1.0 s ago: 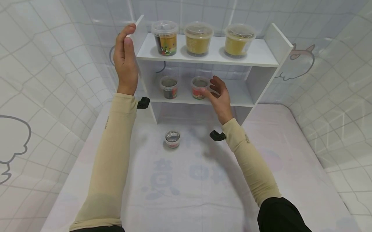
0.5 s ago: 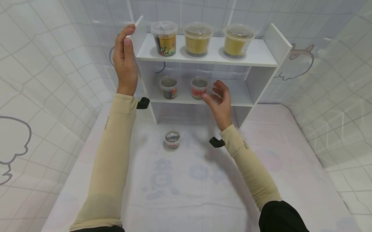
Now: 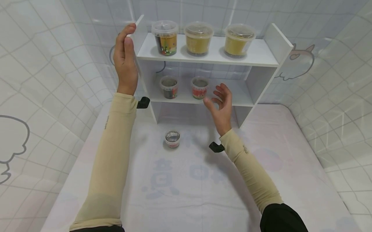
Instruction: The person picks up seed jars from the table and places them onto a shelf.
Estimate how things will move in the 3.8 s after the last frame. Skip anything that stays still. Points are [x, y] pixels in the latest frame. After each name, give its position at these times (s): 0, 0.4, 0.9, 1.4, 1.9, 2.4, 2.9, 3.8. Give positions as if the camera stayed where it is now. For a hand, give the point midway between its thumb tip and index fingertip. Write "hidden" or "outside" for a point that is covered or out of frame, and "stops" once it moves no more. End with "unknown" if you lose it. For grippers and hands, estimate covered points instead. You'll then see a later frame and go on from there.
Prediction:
right hand: [208, 91] [202, 100] [191, 111] [177, 125] [169, 134] [166, 136] stops

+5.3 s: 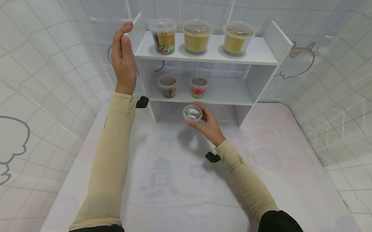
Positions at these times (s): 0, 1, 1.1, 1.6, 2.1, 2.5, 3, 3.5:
small clear-lidded seed jar with red label: [192, 115] [207, 107] [211, 105] [221, 98] [226, 91] [229, 89] [226, 88] [226, 88]
right hand: [187, 112] [202, 105] [206, 103] [217, 95] [221, 87] [224, 84] stops

